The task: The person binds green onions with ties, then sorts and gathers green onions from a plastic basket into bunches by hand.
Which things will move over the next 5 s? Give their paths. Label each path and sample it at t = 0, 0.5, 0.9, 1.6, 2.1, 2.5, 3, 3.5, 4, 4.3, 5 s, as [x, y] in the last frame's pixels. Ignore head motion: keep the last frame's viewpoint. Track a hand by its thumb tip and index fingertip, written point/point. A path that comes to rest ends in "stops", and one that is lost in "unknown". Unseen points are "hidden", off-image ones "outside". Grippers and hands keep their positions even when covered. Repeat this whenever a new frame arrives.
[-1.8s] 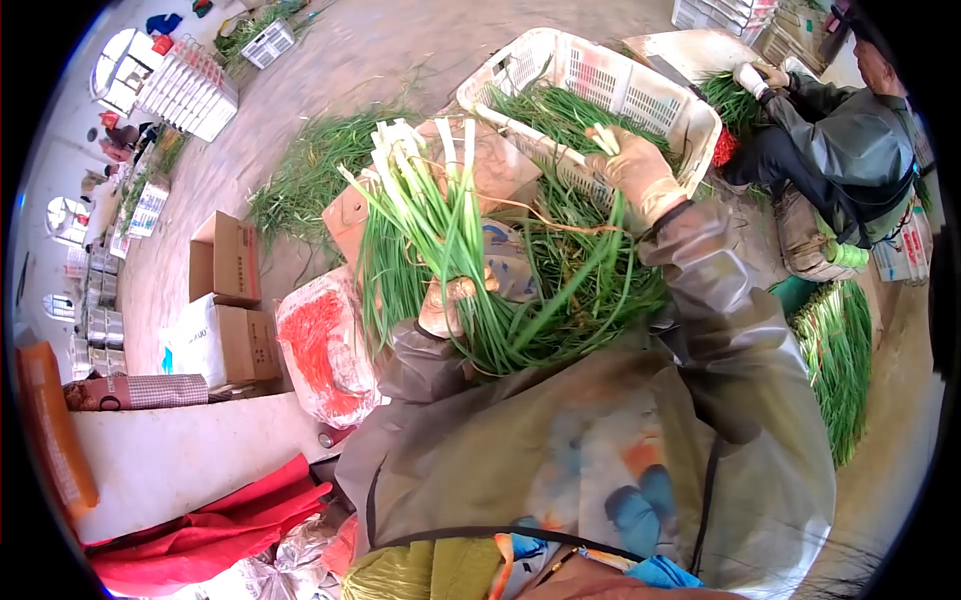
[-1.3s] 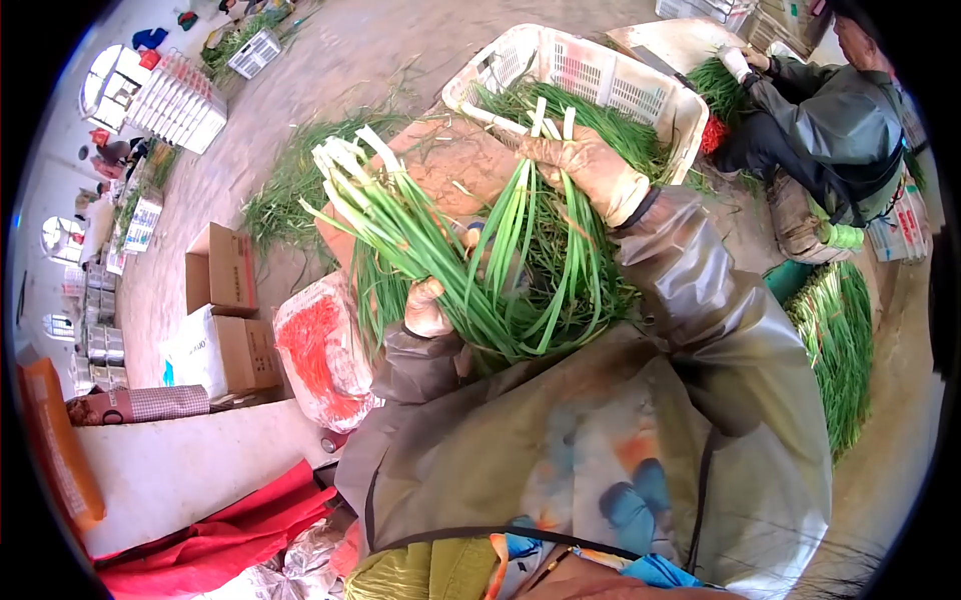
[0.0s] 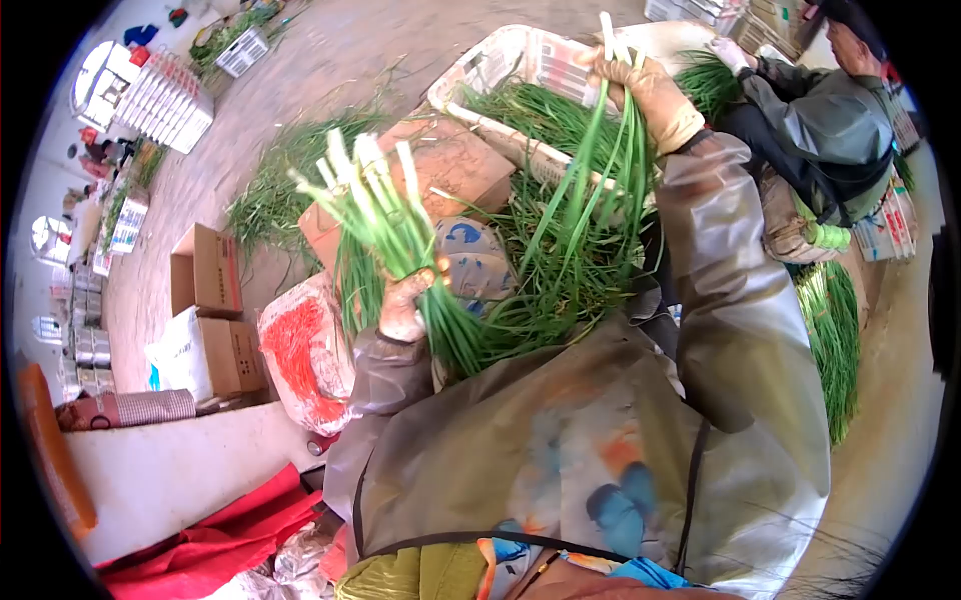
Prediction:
bunch of green onions: [402, 244] [450, 244] [437, 237] [439, 240] [439, 238] [426, 237] [407, 256] [406, 249] [474, 237] [426, 234] [435, 231]
bunch of green onions: [608, 150] [544, 237] [523, 241] [565, 215] [535, 242] [530, 247] [561, 210] [588, 189] [550, 232] [530, 235] [523, 254]
left hand: [429, 274]/[429, 242] [464, 283]/[480, 247] [473, 268]/[470, 232] [463, 273]/[469, 251] [468, 268]/[462, 233] [460, 266]/[450, 234] [432, 286]/[438, 267] [434, 281]/[438, 262] [475, 274]/[498, 243] [455, 255]/[473, 225] [475, 259]/[473, 230]
right hand: [600, 58]/[583, 58] [474, 159]/[475, 167] [485, 204]/[476, 177] [534, 152]/[542, 134] [483, 185]/[482, 156] [479, 206]/[499, 161] [544, 136]/[537, 136] [587, 104]/[574, 113] [487, 163]/[497, 164] [498, 183]/[496, 162] [484, 209]/[496, 192]

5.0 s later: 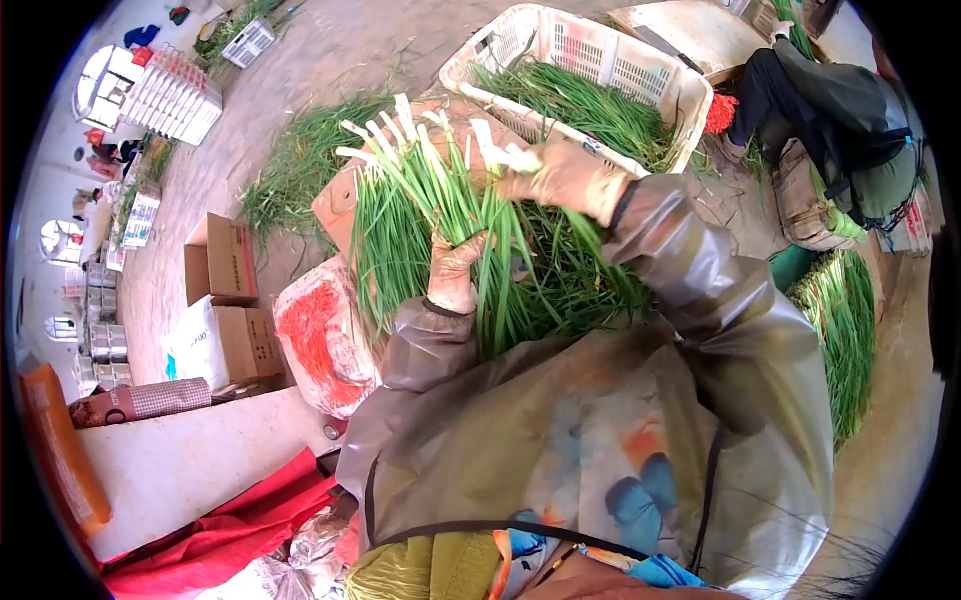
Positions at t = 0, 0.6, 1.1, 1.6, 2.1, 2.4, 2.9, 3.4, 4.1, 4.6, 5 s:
bunch of green onions: [452, 210] [470, 227] [458, 221] [452, 219] [445, 198] [435, 206] [441, 165] [468, 197] [467, 204] [476, 202] [484, 204]
bunch of green onions: [544, 232] [584, 206] [588, 207] [541, 233] [526, 242] [587, 189] [528, 246] [597, 192] [572, 202] [562, 206] [551, 196]
left hand: [495, 238]/[491, 209] [498, 268]/[483, 227] [486, 250]/[475, 226] [485, 241]/[470, 222] [483, 227]/[481, 197] [471, 230]/[462, 200] [493, 185]/[469, 155] [489, 231]/[502, 191] [486, 228]/[492, 193] [499, 226]/[505, 194] [513, 239]/[512, 208]
right hand: [503, 187]/[514, 170] [546, 146]/[528, 135] [543, 125]/[538, 114] [497, 176]/[492, 153] [485, 176]/[481, 160] [567, 115]/[560, 111] [493, 191]/[487, 165] [551, 112]/[538, 103] [528, 122]/[531, 119] [514, 143]/[513, 138] [495, 135]/[499, 129]

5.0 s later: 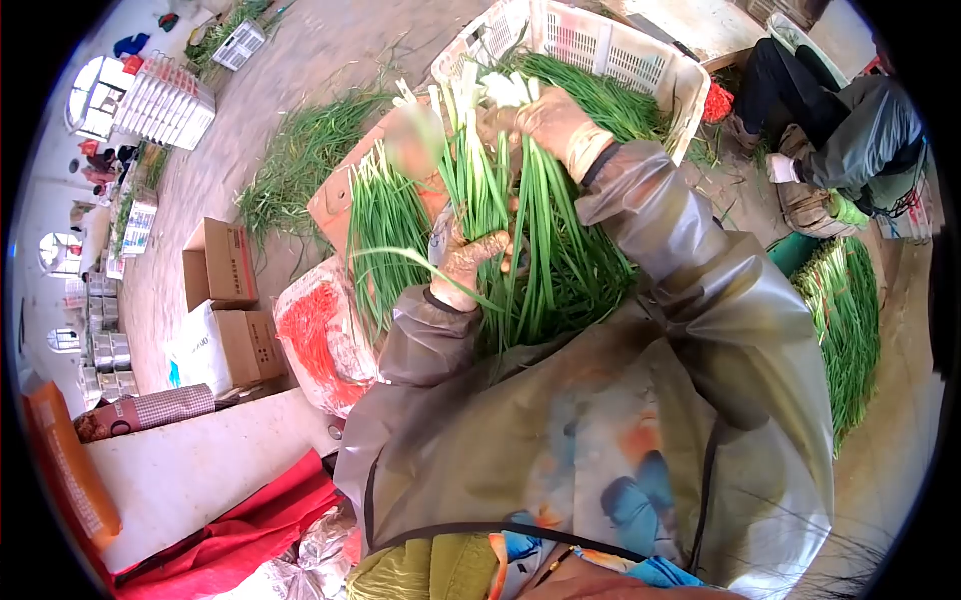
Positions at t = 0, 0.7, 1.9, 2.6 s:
bunch of green onions: [478, 202] [445, 225] [422, 232] [468, 210]
bunch of green onions: [547, 192] [569, 187] [623, 181] [575, 195]
left hand: [508, 239]/[507, 206] [470, 277]/[489, 236] [452, 271]/[465, 231] [498, 247]/[495, 196]
right hand: [487, 131]/[490, 125] [523, 115]/[532, 111] [605, 101]/[594, 97] [523, 128]/[514, 128]

